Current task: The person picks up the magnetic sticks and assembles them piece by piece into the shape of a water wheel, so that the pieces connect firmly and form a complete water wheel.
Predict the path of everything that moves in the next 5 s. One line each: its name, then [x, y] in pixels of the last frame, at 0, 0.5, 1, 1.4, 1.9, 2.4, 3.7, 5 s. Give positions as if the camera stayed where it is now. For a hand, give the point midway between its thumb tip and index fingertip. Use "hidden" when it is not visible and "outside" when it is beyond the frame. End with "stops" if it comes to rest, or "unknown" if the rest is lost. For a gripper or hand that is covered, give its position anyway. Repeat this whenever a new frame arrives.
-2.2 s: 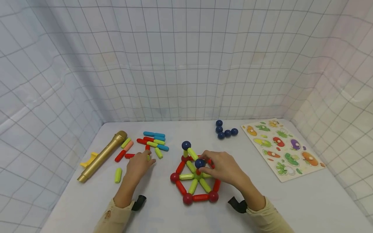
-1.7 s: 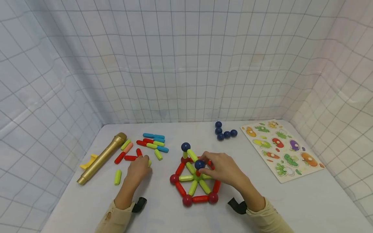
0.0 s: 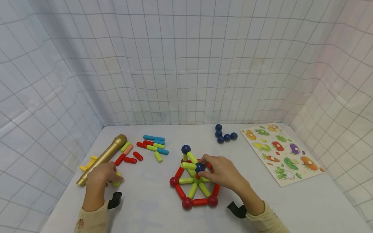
lime green magnetic stick: [117, 179] [154, 164] [174, 174] stops
dark blue magnetic ball: [227, 137] [227, 137] [227, 137] [227, 137] hidden hidden [176, 165] [173, 167]
dark blue magnetic ball: [220, 140] [220, 140] [220, 140] [220, 140] [220, 139] [220, 139] [231, 138] [231, 138]
left hand: [114, 177] [148, 168] [171, 176] [170, 181] [172, 180] [172, 181] [172, 180] [168, 178]
right hand: [193, 169] [193, 169] [193, 169] [193, 169] [207, 145] [213, 140] [169, 167] [192, 169]

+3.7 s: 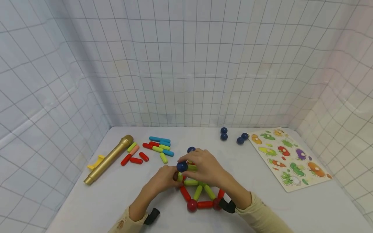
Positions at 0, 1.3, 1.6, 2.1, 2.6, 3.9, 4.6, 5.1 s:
lime green magnetic stick: [192, 168] [192, 168] [193, 161] [196, 159] stops
lime green magnetic stick: [180, 177] [178, 176] [184, 160] [189, 157] stops
dark blue magnetic ball: [182, 166] [179, 168] [184, 153] [189, 150] stops
red magnetic stick: [136, 161] [136, 161] [136, 161] [136, 161] hidden [191, 166] stops
red magnetic stick: [144, 157] [144, 157] [144, 157] [144, 157] [144, 157] [144, 157] [146, 158] [158, 166]
left hand: [177, 181] [173, 179] [176, 167] [178, 172] [137, 159] [184, 166] [141, 160] [154, 168]
right hand: [175, 168] [198, 170] [195, 170] stops

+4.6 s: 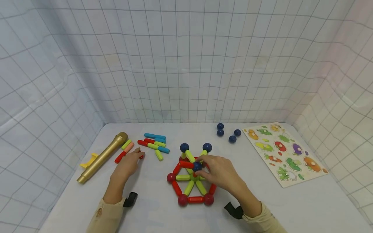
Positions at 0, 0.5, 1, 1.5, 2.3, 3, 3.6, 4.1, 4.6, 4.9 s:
red magnetic stick: [141, 156] [153, 164] [170, 172] stops
dark blue magnetic ball: [233, 139] [233, 139] [233, 139] [233, 139] [234, 136] [216, 132] [173, 165] [170, 166] stops
left hand: [136, 158] [149, 166] [166, 173] [168, 177] [168, 178] [168, 178] [169, 176] [169, 176] [168, 177] [164, 180]
right hand: [190, 168] [190, 168] [190, 168] [205, 149] [227, 139] [209, 132] [167, 165] [164, 167] [180, 166] [190, 171]

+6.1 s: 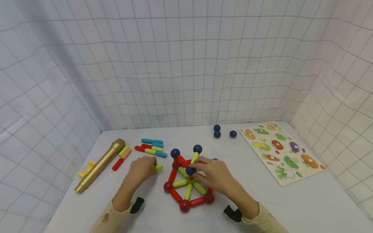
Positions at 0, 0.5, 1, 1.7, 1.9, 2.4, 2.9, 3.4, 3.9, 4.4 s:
lime green magnetic stick: [158, 168] [180, 172] stops
light blue magnetic stick: [161, 154] [161, 154] [161, 154] [160, 157] [160, 154] [162, 175] [169, 181] stops
dark blue magnetic ball: [233, 134] [233, 134] [233, 134] [233, 134] [233, 134] [233, 134] [233, 134] [231, 134] [227, 129] [164, 175]
left hand: [152, 170] [174, 174] [154, 165] [155, 158] [153, 157] [158, 178] [166, 185] stops
right hand: [186, 172] [186, 171] [185, 172] [185, 172] [185, 172] [185, 172] [186, 170] [225, 131] [220, 129] [162, 174]

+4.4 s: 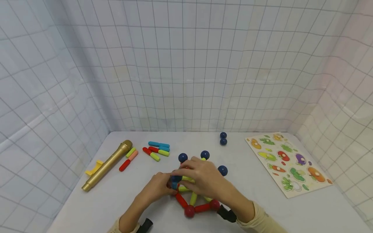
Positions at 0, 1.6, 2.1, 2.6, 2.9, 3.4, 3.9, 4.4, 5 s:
lime green magnetic stick: [205, 164] [205, 164] [205, 164] [205, 164] [205, 164] [205, 164] [205, 164] [205, 164] [195, 169]
dark blue magnetic ball: [205, 155] [205, 155] [205, 155] [205, 155] [205, 155] [205, 155] [205, 155] [205, 155] [193, 159]
red magnetic stick: [191, 166] [191, 166] [191, 166] [191, 166] [191, 166] [191, 166] [191, 166] [191, 166] [185, 177]
dark blue magnetic ball: [183, 158] [183, 158] [183, 158] [183, 158] [183, 158] [183, 158] [183, 158] [182, 159] [173, 172]
lime green magnetic stick: [187, 179] [183, 178] [183, 178] [183, 178] [183, 178] [183, 178] [183, 178] [183, 178] [186, 191]
light blue magnetic stick: [174, 185] [172, 185] [170, 188] [170, 188] [170, 188] [170, 188] [170, 188] [170, 188] [175, 209]
dark blue magnetic ball: [175, 178] [169, 179] [169, 179] [169, 179] [169, 179] [169, 179] [169, 179] [169, 179] [174, 202]
red magnetic stick: [125, 165] [125, 165] hidden hidden hidden [164, 163] [172, 166] [173, 172] [173, 186]
pink magnetic stick: [133, 155] [133, 155] [138, 158] [143, 162] [147, 164] [140, 183] stops
right hand: [172, 177] [210, 176] [211, 178] [211, 179] [211, 179] [211, 180] [210, 180] [211, 179] [207, 168]

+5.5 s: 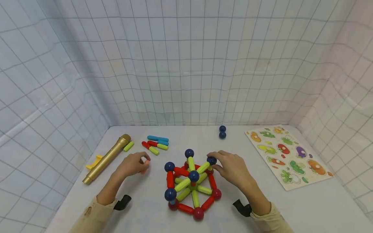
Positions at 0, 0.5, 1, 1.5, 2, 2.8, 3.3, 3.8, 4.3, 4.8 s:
lime green magnetic stick: [191, 164] [191, 164] [191, 164] [185, 168] [180, 176] stops
dark blue magnetic ball: [189, 153] [189, 153] [189, 153] [179, 158] [170, 169] stops
red magnetic stick: [181, 172] [181, 172] [181, 172] [179, 179] [178, 190] stops
dark blue magnetic ball: [170, 167] [170, 167] [170, 167] [165, 180] [163, 196] stops
lime green magnetic stick: [183, 184] [183, 184] [183, 184] [185, 191] [189, 200] [189, 200] [189, 200] [189, 200] [189, 200] [191, 197]
dark blue magnetic ball: [170, 195] [170, 195] [170, 195] [178, 206] [187, 218] [187, 218] [187, 218] [187, 218] [187, 218] [192, 214]
red magnetic stick: [170, 180] [170, 180] [170, 180] [170, 192] [175, 206] [175, 206] [175, 206] [175, 206] [175, 206] [179, 205]
pink magnetic stick: [145, 166] [177, 156] [182, 159] [172, 169] [167, 181] stops
lime green magnetic stick: [154, 151] [154, 151] [154, 151] [154, 151] [157, 149] [161, 146] [179, 157] [183, 161] [179, 165] [178, 164]
left hand: [146, 162] [176, 151] [182, 154] [174, 158] unknown
right hand: [204, 162] [204, 162] [203, 162] [194, 159] [185, 159] [186, 159] [186, 159] [188, 159] [195, 172] [203, 204]

